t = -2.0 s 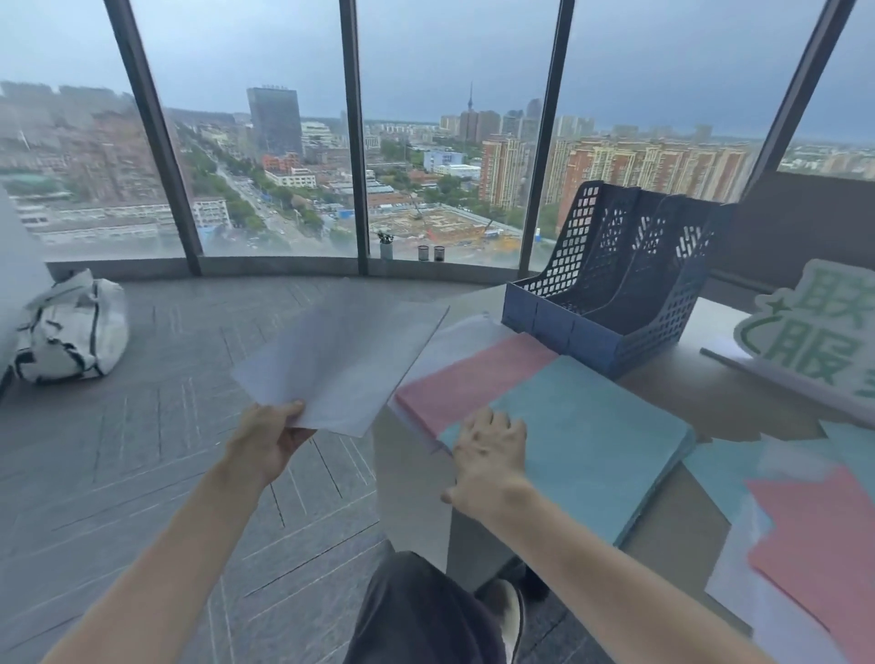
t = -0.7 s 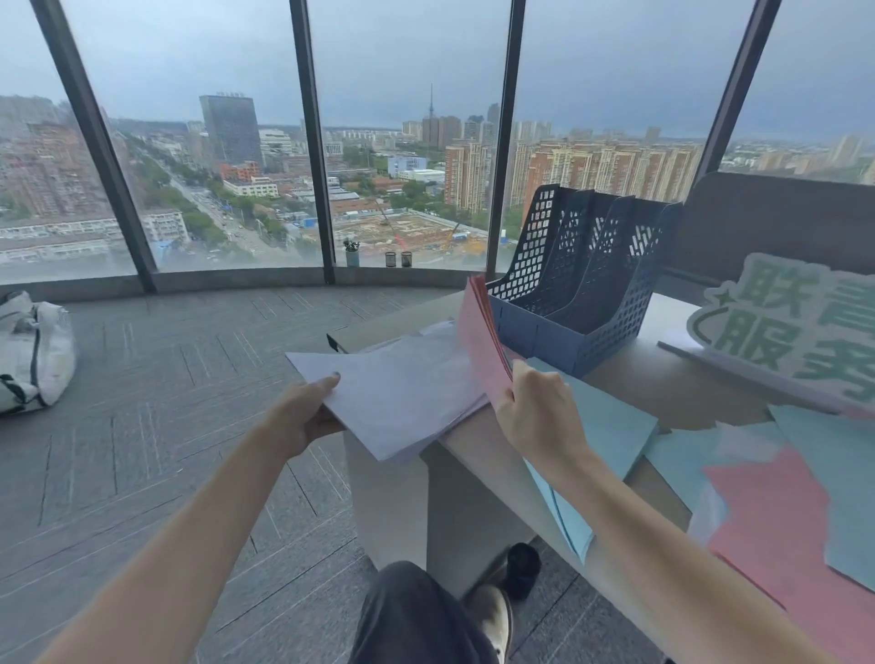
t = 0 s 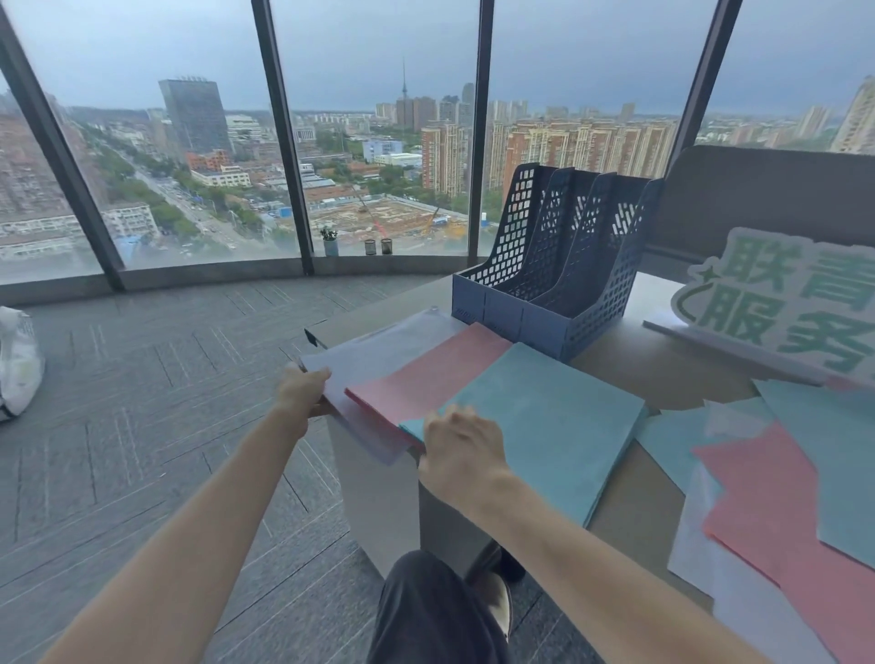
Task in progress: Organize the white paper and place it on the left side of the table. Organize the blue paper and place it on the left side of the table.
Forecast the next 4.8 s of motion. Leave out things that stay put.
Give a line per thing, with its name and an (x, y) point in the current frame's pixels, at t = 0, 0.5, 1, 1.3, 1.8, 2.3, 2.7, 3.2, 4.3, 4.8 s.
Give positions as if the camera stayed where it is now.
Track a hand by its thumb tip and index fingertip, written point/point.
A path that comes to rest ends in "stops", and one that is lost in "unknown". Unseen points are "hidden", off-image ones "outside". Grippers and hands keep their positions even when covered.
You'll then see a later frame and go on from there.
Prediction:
thick pink paper stack: (431, 376) (494, 348) stops
thick blue paper stack: (544, 418) (526, 425) stops
bunch of blue paper sheets: (834, 452) (834, 452) (834, 452) outside outside outside outside outside outside (554, 430)
left hand: (326, 376)/(322, 375) (362, 357)/(377, 353) (729, 450)/(737, 455) (851, 473)/(840, 463) (871, 472)/(858, 468) outside outside (860, 451)/outside (814, 408)/(843, 399) (508, 388)/(505, 392)
right hand: (427, 444)/(436, 429) (452, 424)/(481, 415) (841, 484)/(863, 482) outside outside outside outside outside outside (660, 470)/(654, 461)

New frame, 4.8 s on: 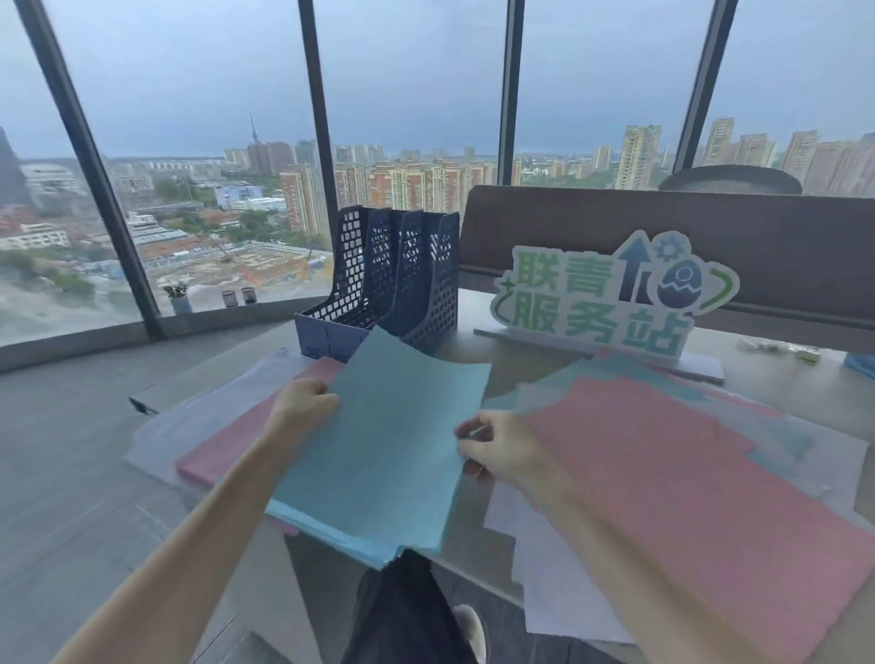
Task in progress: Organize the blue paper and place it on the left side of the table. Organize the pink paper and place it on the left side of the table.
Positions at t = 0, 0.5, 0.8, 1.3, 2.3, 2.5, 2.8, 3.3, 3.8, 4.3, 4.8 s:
bunch of blue paper sheets: (387, 438) (357, 458) (353, 447) stops
bunch of pink paper sheets: (697, 507) (697, 507) (697, 507) (706, 495) (746, 513) (755, 514) (766, 530) (755, 526) (751, 515) (755, 513) (742, 510)
left hand: (334, 409)/(337, 414) (292, 418)/(295, 400) (415, 414)/(423, 407) (610, 469)/(582, 474) (630, 496)/(624, 469) (627, 481)/(612, 455) (644, 473)/(642, 485) (664, 514)/(655, 505) (659, 496)/(668, 483) (665, 488)/(670, 489) (658, 490)/(657, 477)
right hand: (466, 448)/(460, 441) (402, 464)/(404, 461) (510, 440)/(513, 441) (675, 521)/(698, 496) (760, 557)/(802, 566) (769, 546)/(805, 539) (774, 553)/(802, 540) (764, 552)/(799, 544) (762, 549)/(799, 550) (763, 546)/(797, 543) (743, 542)/(770, 551)

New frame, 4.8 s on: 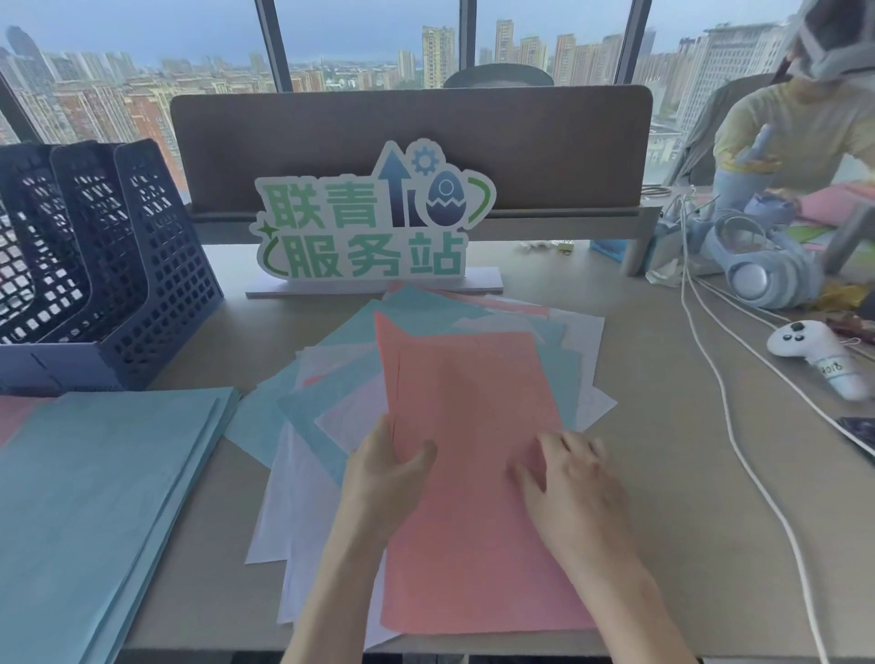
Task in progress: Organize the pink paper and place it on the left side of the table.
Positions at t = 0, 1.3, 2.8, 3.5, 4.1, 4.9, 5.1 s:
thick blue paper stack: (98, 513) (98, 513) (98, 513) (98, 513) (98, 513) (93, 492) (90, 465)
bunch of pink paper sheets: (472, 472) (459, 455) (433, 317) (333, 339) (10, 468) outside outside
left hand: (430, 443)/(430, 427) (386, 441)/(384, 418) (376, 356)/(382, 354) (233, 405)/(257, 390) outside outside outside
right hand: (514, 459)/(536, 456) (514, 399)/(519, 365) (497, 325)/(488, 294) (395, 351)/(387, 359) (3, 495)/(13, 519) (43, 661)/(1, 649) (24, 573)/(16, 587)

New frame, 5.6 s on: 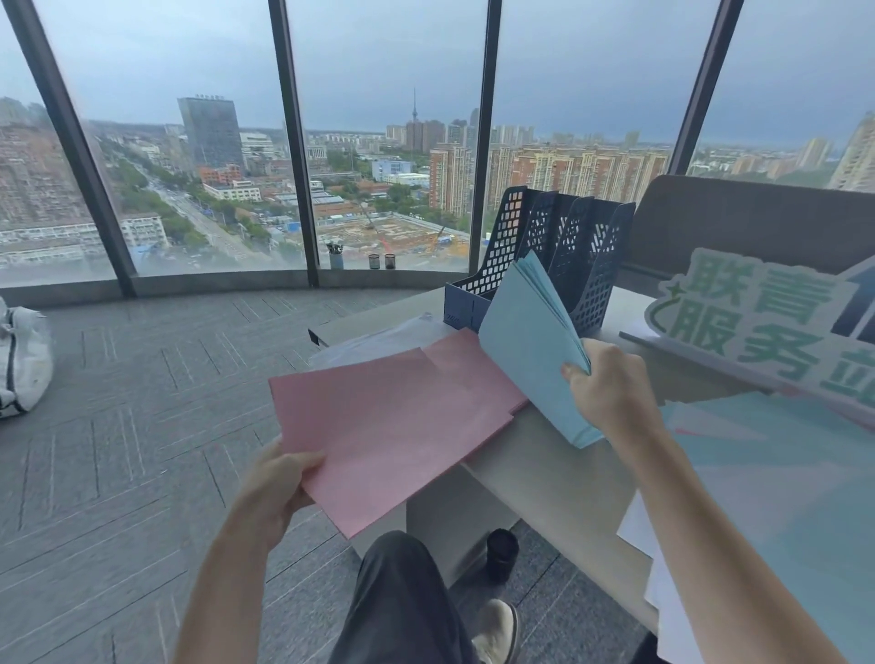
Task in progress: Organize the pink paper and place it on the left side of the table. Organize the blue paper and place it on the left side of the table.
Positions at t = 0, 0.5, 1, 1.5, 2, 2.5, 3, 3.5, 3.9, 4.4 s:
thick blue paper stack: (536, 349) (498, 353) (492, 411) (489, 420) stops
bunch of pink paper sheets: (390, 431) (430, 396) (416, 374) (475, 354) stops
blue paper sheet: (827, 548) (827, 548) (827, 548) (827, 548) outside outside outside outside outside outside
blue paper sheet: (811, 614) (811, 614) (811, 614) (811, 614) (811, 614) (752, 552) (744, 530) (801, 538) (761, 459) (762, 352)
left hand: (323, 456)/(330, 431) (392, 402)/(398, 390) (357, 394)/(344, 381) (506, 397)/(518, 393) (764, 500)/(769, 484) (735, 485)/(703, 446) (708, 465)/(683, 436) (738, 508)/(749, 508) (673, 386)/(666, 397) (643, 295)/(667, 296)
right hand: (572, 366)/(569, 367) (537, 382)/(536, 387) (451, 475)/(482, 459) (586, 463)/(602, 464) (862, 593)/outside outside outside outside outside outside

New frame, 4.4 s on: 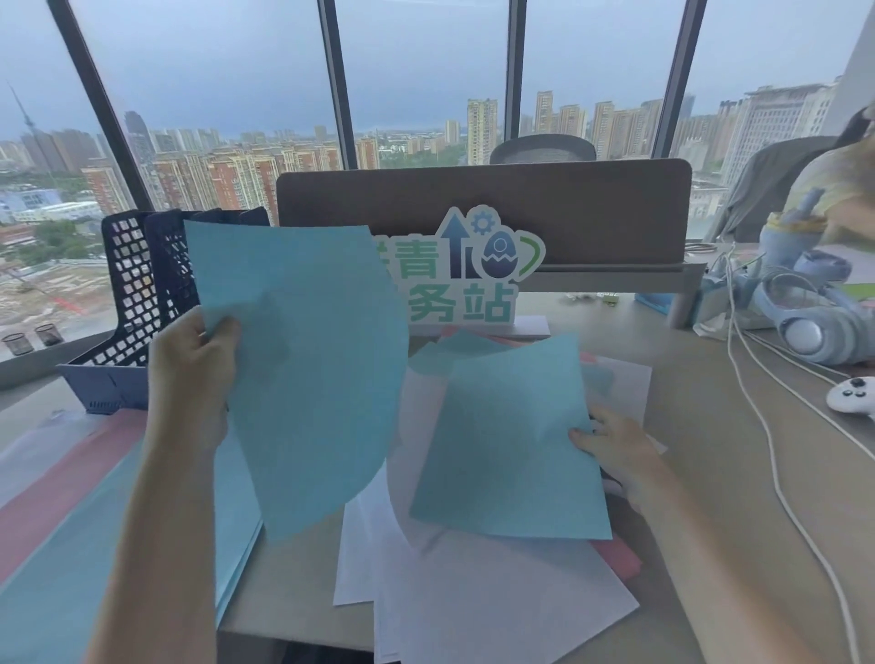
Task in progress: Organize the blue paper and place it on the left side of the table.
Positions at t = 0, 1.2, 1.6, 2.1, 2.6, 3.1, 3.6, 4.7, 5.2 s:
blue paper sheet: (513, 441) (490, 469) (460, 428) (443, 451) (446, 426) (502, 431) (505, 436) (500, 439) (515, 504)
blue paper sheet: (304, 363) (472, 472) (460, 430) (438, 450) (446, 426) (506, 435) (509, 442) (501, 444) hidden
blue paper sheets: (448, 355) (448, 355) (448, 355) (448, 355) (448, 355) (396, 368) (389, 366) (349, 269) (488, 403)
left hand: (238, 321)/(258, 315) (408, 407)/(408, 409) (402, 433)/(412, 431) (367, 465)/(384, 446) (375, 431)/(400, 413) (356, 419)/(356, 396) (366, 425)/(348, 411) (282, 260)/(291, 259) (425, 421)/(422, 410)
right hand: (569, 437)/(560, 421) (513, 445)/(509, 431) (508, 403)/(499, 393) (509, 455)/(518, 423) (496, 414)/(521, 391) (548, 419)/(553, 404) (546, 419)/(550, 406) (552, 424)/(545, 406) (567, 365)/(539, 387)

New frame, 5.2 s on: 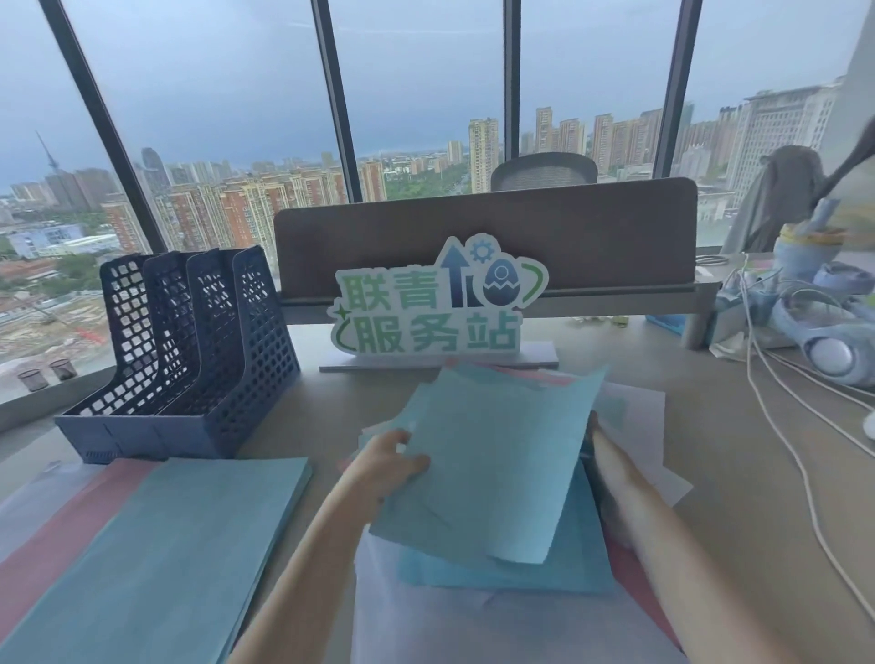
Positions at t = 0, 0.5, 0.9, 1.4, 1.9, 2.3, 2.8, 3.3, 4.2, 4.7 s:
blue paper sheet: (526, 564) (505, 562) (508, 504) (530, 497) (527, 494) (526, 499) (527, 491) (515, 524) (494, 381) (495, 404)
blue paper sheets: (489, 463) (508, 484) (510, 490) (530, 496) (526, 493) (526, 497) (527, 490) hidden hidden hidden
blue paper sheet: (410, 411) (410, 411) (410, 411) (451, 370) (446, 361) (454, 349) (408, 283) (530, 451) (457, 382) (454, 408)
left hand: (428, 468)/(424, 456) (431, 470)/(431, 450) (464, 461)/(446, 444) (408, 420)/(407, 422) (424, 415)/(409, 410) (415, 395)/(408, 393) (355, 263)/(370, 254) (428, 444)/(435, 436) (422, 396)/(409, 388) (431, 434)/(430, 406)
right hand: (577, 402)/(549, 424) (588, 443)/(571, 444) (566, 454)/(558, 444) (582, 463)/(577, 449) (578, 459)/(574, 437) (579, 460)/(574, 442) (592, 464)/(578, 453) (581, 402)/(558, 425) (554, 393)/(561, 365) (564, 323)/(634, 226)

